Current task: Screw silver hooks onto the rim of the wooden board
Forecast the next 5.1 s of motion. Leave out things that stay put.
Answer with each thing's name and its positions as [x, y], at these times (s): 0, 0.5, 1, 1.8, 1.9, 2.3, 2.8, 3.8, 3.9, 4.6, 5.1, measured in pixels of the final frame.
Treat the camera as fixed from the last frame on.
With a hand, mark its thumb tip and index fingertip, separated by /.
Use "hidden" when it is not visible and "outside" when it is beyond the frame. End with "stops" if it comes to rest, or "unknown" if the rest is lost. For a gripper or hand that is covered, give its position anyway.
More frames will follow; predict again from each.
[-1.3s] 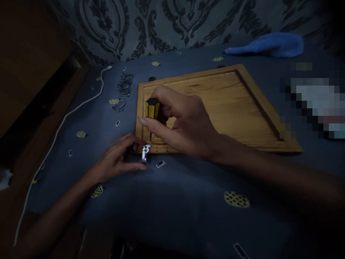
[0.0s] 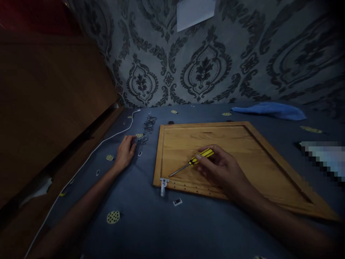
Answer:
silver hook: [143, 140] [140, 141] [160, 166] [178, 194] [178, 193] [175, 189] [175, 189] stops
left hand: [135, 144]/[137, 139] [138, 138]/[137, 135] [160, 157]/[157, 160] [169, 183]/[171, 173] [174, 201]/[177, 175] [177, 208]/[181, 176] [176, 201]/[180, 177] [176, 201]/[178, 176] [176, 202]/[177, 176] [176, 200]/[178, 177] [176, 199]/[176, 178]
right hand: [190, 153]/[197, 153] [190, 157]/[191, 152] [182, 182]/[176, 173] [175, 206]/[178, 213] [176, 206]/[178, 212] [174, 202]/[175, 210] [175, 199]/[176, 214] [192, 210]/[177, 193] [192, 210]/[176, 193] [194, 210]/[175, 192] [195, 211]/[175, 192]

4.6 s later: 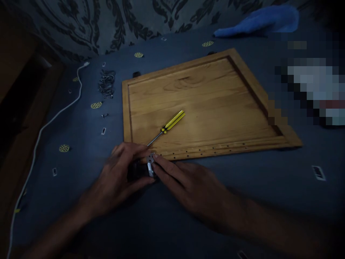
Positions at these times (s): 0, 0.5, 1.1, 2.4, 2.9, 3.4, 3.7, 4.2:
left hand: [153, 175]/[150, 150] [152, 174]/[149, 152] [152, 175]/[149, 152] [152, 175]/[148, 154] [151, 176]/[147, 149] [148, 171]/[144, 149] [132, 150]/[134, 144] [126, 143]/[129, 142]

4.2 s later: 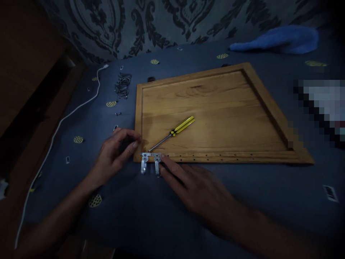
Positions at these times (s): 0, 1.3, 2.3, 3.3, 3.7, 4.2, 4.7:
left hand: [137, 141]/[140, 140] [138, 140]/[139, 139] [163, 175]/[160, 153] [161, 172]/[160, 157] [162, 172]/[160, 156] [141, 149]/[141, 142] [109, 112]/[114, 109]
right hand: [181, 177]/[159, 167] [178, 178]/[158, 166] [172, 177]/[159, 167] [176, 177]/[158, 166] [177, 178]/[157, 165] [179, 177]/[158, 166] [189, 178]/[159, 165]

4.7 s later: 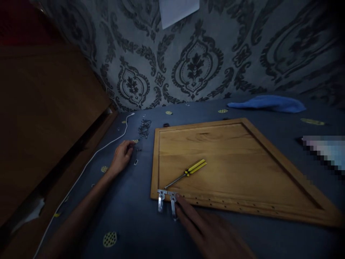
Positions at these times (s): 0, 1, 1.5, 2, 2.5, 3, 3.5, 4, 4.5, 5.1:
small screw: hidden hidden [164, 174] [174, 191] [174, 193] [174, 191] [174, 192] stops
left hand: [132, 148]/[136, 145] [133, 152]/[133, 153] [162, 175]/[161, 175] [173, 191]/[172, 195] [175, 193]/[173, 197] [176, 190]/[173, 192] [176, 221]/[176, 186] [176, 219]/[175, 181] [173, 215]/[171, 179] [175, 217]/[172, 181]
right hand: [209, 230]/[175, 207] [203, 228]/[172, 206] [198, 226]/[173, 205] [194, 225]/[173, 205] [193, 226]/[173, 204] [194, 226]/[173, 205] [191, 225]/[173, 204] [193, 226]/[173, 206] [198, 224]/[174, 207] [205, 173]/[202, 173]

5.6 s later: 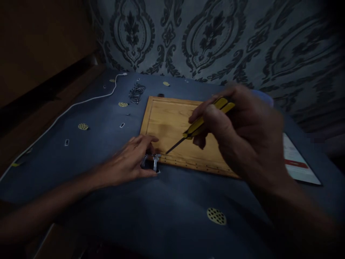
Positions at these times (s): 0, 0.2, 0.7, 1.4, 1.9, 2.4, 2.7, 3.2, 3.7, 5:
yellow and black screwdriver: [198, 126] [180, 134] [173, 136] [175, 137] [174, 138] [171, 135] [174, 130] [166, 127] [167, 130] [171, 129]
right hand: [197, 103]/[200, 117] [178, 116]/[184, 125] [169, 124]/[177, 129] [172, 124]/[180, 131] [166, 131]/[176, 133] [167, 136]/[162, 123] [157, 134]/[176, 128] [149, 131]/[166, 130] [150, 137]/[169, 138] [156, 135]/[171, 136]

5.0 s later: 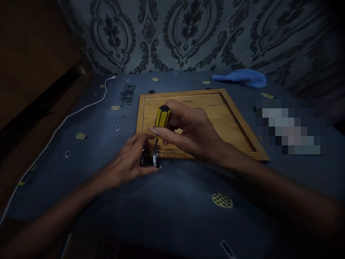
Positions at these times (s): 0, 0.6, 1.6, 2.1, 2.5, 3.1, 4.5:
left hand: [157, 166]/[155, 143] [156, 165]/[153, 148] [157, 165]/[156, 143] [156, 165]/[151, 149] [157, 165]/[154, 144] stops
right hand: [145, 131]/[162, 130] [148, 139]/[163, 136] [151, 134]/[168, 134] [148, 135]/[159, 134] [152, 133]/[153, 129] [150, 135]/[156, 131] [156, 140]/[154, 136]

